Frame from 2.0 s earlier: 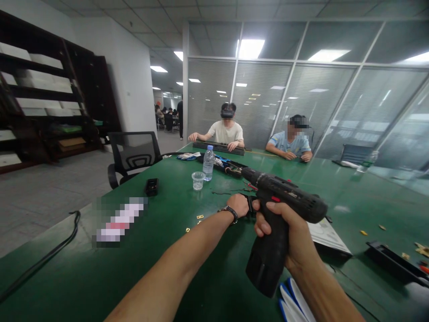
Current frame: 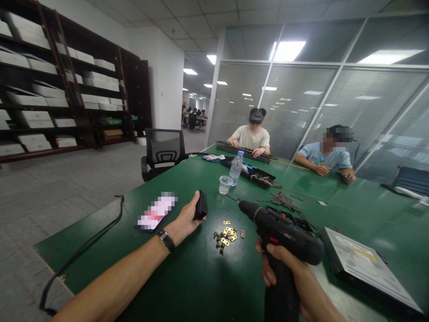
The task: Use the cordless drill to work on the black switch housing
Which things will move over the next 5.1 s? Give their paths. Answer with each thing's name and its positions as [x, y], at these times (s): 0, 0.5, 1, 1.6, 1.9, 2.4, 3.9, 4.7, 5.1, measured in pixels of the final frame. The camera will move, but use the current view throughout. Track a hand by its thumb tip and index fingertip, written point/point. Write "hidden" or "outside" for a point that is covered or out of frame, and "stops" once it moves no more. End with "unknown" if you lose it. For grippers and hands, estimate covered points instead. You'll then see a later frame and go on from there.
black cordless drill: [283, 242] [282, 248] [284, 274] [280, 286] [279, 285] [280, 287] [282, 283] [277, 291] [275, 293]
black switch housing: [201, 206] [195, 208] [202, 209] [220, 213] [224, 216] [225, 218] [234, 223] [232, 233] [225, 240]
left hand: [200, 192]/[203, 201] [204, 196]/[208, 204] [199, 194]/[213, 206] [209, 199]/[221, 212] [211, 201]/[223, 215] [215, 203]/[222, 219] [222, 231]/[222, 218] stops
right hand: [268, 245]/[262, 252] [267, 251]/[259, 256] [270, 280]/[260, 289] [265, 294]/[252, 300] [266, 295]/[253, 301] [267, 295]/[254, 302] [268, 287]/[255, 293] [261, 298]/[246, 301] [260, 295]/[252, 305]

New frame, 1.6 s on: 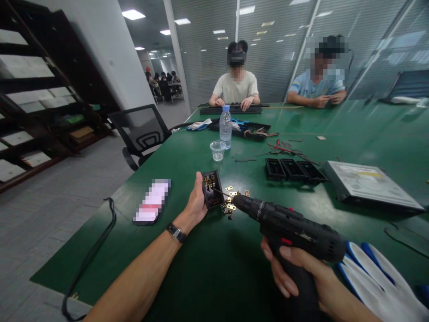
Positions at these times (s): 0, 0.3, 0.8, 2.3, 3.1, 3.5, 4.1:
black cordless drill: [294, 238] [292, 238] [294, 239] [295, 234] [292, 245] [290, 248] [294, 248]
black switch housing: [212, 189] [223, 190] [227, 192] [258, 199] [273, 261] [254, 311] outside
left hand: [200, 174]/[218, 181] [203, 175]/[221, 184] [207, 176]/[221, 189] [224, 200]/[221, 187] stops
right hand: [280, 249]/[268, 258] [280, 251]/[268, 259] [281, 251]/[270, 260] [282, 242]/[269, 253] [276, 256]/[261, 263] [275, 253]/[268, 264] [272, 256]/[275, 267]

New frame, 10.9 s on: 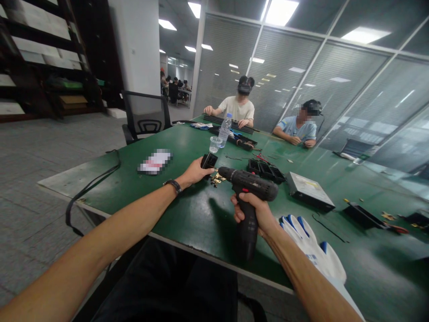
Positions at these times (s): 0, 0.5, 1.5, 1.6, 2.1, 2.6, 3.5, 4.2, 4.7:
black cordless drill: [249, 189] [249, 189] [250, 189] [250, 189] [249, 189] [249, 190] [260, 185] [271, 186] [273, 185]
black switch housing: [209, 161] [209, 161] [209, 161] [209, 161] [209, 161] [210, 163] [215, 153] [223, 155] [223, 155]
left hand: [215, 171]/[212, 164] [215, 171]/[213, 163] [215, 170]/[211, 163] [215, 170]/[210, 162] [215, 169]/[210, 163] [216, 171]/[211, 163] [211, 163]/[212, 146] [216, 167]/[219, 148] [217, 167]/[219, 148]
right hand: [240, 196]/[236, 202] [239, 196]/[236, 204] [241, 196]/[234, 202] [241, 196]/[234, 202] [242, 196]/[235, 199] [241, 196]/[236, 199] [264, 191]/[254, 182] [276, 194]/[263, 184] [276, 193]/[263, 182]

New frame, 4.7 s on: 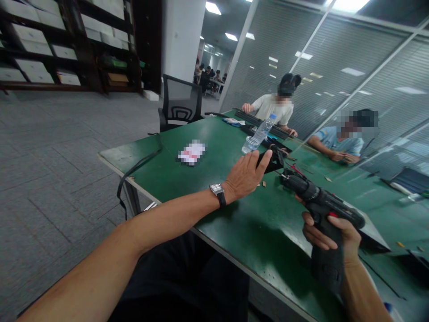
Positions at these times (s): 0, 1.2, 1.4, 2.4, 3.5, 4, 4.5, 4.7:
black cordless drill: [327, 207] [303, 207] [303, 206] [298, 204] stops
black switch housing: [272, 160] [244, 163] stops
left hand: [260, 171]/[270, 153] [247, 174]/[243, 159] [246, 173]/[243, 159] [253, 176]/[248, 161] stops
right hand: [329, 218]/[312, 201] [291, 206]/[279, 209] [291, 206]/[280, 210] [289, 207]/[274, 208] [290, 208]/[278, 208] [285, 209]/[276, 208] stops

